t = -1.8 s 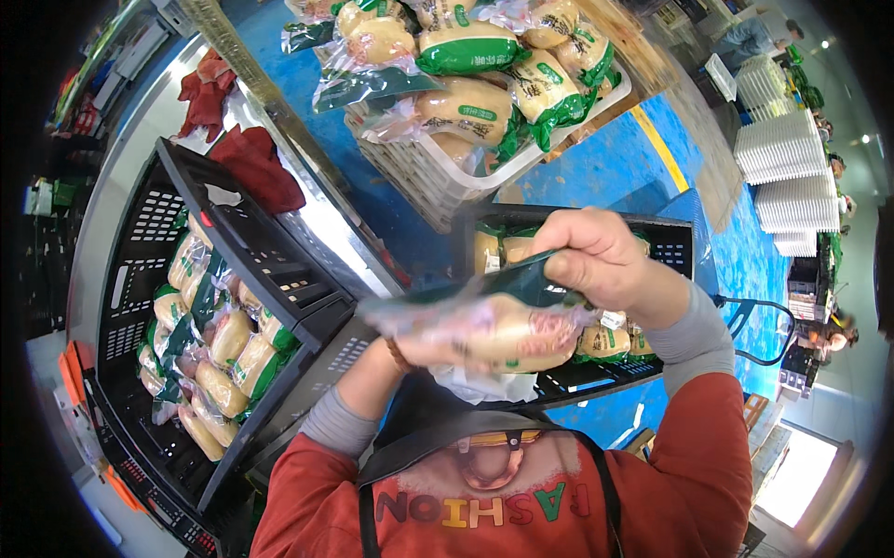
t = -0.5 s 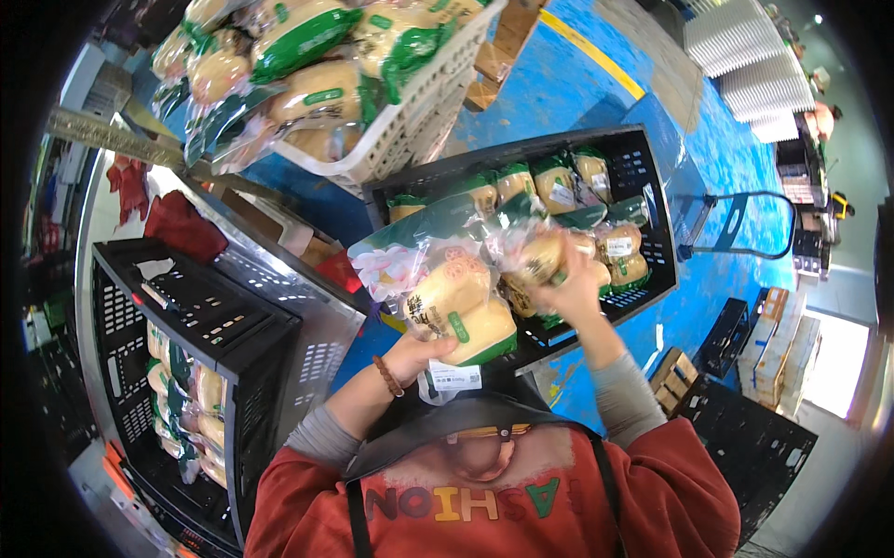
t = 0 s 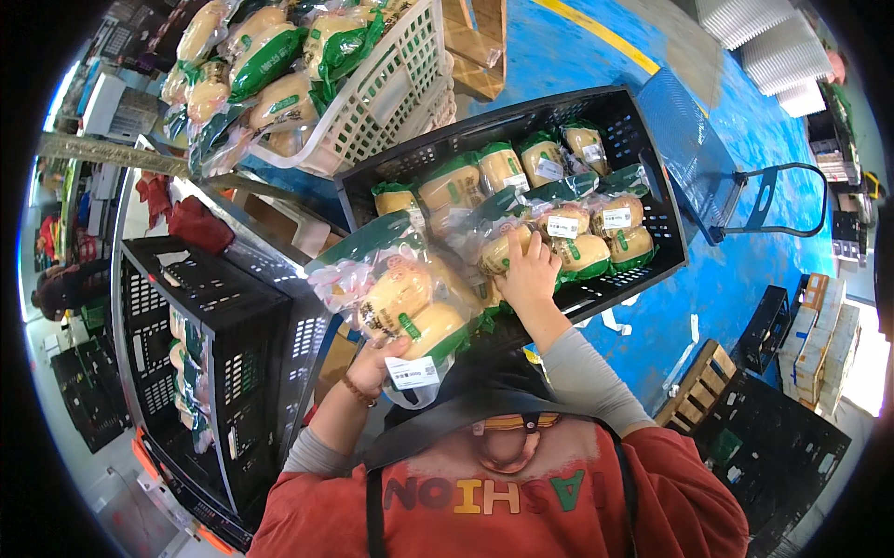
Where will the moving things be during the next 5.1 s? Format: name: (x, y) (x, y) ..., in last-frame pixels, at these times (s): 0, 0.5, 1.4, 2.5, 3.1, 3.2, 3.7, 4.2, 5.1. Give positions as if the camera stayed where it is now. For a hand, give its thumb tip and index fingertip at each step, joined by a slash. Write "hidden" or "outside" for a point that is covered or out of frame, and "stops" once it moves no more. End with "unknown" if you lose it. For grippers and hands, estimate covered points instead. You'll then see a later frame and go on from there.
green and clear bag of potatoes: (398, 296) (424, 321) (481, 264) (478, 270) (480, 269) (483, 263) (485, 253) stops
green and clear bag of potatoes: (503, 251) (520, 267) (520, 267) (528, 251) (525, 256) (531, 254) (535, 249) stops
strip of white labels: (411, 377) (441, 404) (374, 359) (400, 321) (395, 311) (395, 306) (408, 310) (446, 331) (495, 326)
left hand: (406, 342)/(415, 326) (434, 373)/(442, 344) (444, 339)/(438, 327) (468, 324)/(457, 304) (473, 321)/(460, 302) (476, 317)/(466, 296) (480, 294)/(484, 253) (418, 245)/(438, 256) (470, 321)/(466, 314)
right hand: (501, 278)/(518, 230) (489, 309)/(481, 285) (503, 280)/(511, 260) (516, 274)/(536, 251) (522, 278)/(540, 240) (528, 275)/(547, 238) (537, 263)/(556, 226) (471, 301)/(462, 277) (502, 283)/(503, 280)

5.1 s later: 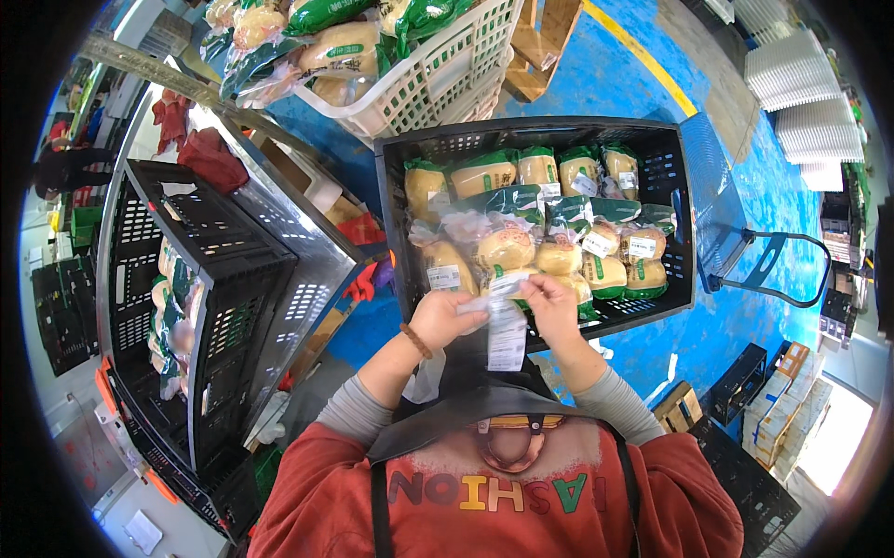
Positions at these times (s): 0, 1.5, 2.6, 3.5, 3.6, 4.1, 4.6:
green and clear bag of potatoes: (506, 251) (506, 251) (497, 240) (481, 237) (488, 226) (500, 244) (510, 274)
strip of white labels: (504, 328) (539, 331) (514, 330) (505, 314) (505, 311) (528, 319) (419, 257)
left hand: (481, 318)/(478, 310) (523, 310)/(514, 306) (522, 295)/(515, 286) (514, 276)/(504, 261) (517, 277)/(507, 261) (510, 292)/(502, 282) (381, 255)/(386, 224)
right hand: (521, 286)/(521, 284) (561, 291)/(562, 288) (558, 259)/(560, 249) (571, 302)/(583, 285) (559, 294)/(576, 276) (560, 281)/(556, 259) (441, 256)/(438, 250)

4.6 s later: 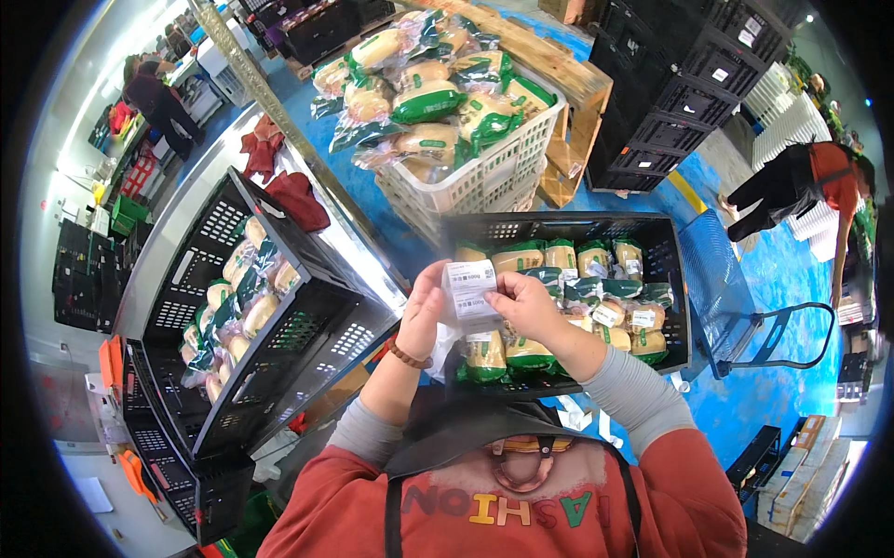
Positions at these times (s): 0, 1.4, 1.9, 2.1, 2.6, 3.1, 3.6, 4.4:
strip of white labels: (469, 296) (436, 334) (454, 366) (453, 355) (429, 343) (418, 350) (424, 340) (470, 351)
green and clear bag of potatoes: hidden (496, 262) (489, 285) (490, 280) (483, 265) stops
green and clear bag of potatoes: (426, 98) (426, 98) (426, 98) (426, 98) (426, 98) (418, 104) (467, 170) (532, 268)
left hand: (444, 287)/(449, 269) (447, 258)/(501, 283) (486, 299)/(489, 290) (479, 293)/(477, 287) (441, 307)/(450, 304) (424, 311)/(435, 308) (437, 301)/(447, 299) (512, 304)/(503, 288)
right hand: (485, 298)/(482, 295) (499, 303)/(501, 275) (520, 285)/(529, 254) (489, 275)/(506, 262) (485, 180)/(492, 157) (443, 115)/(422, 84) (473, 69)/(482, 49) (545, 246)/(558, 247)

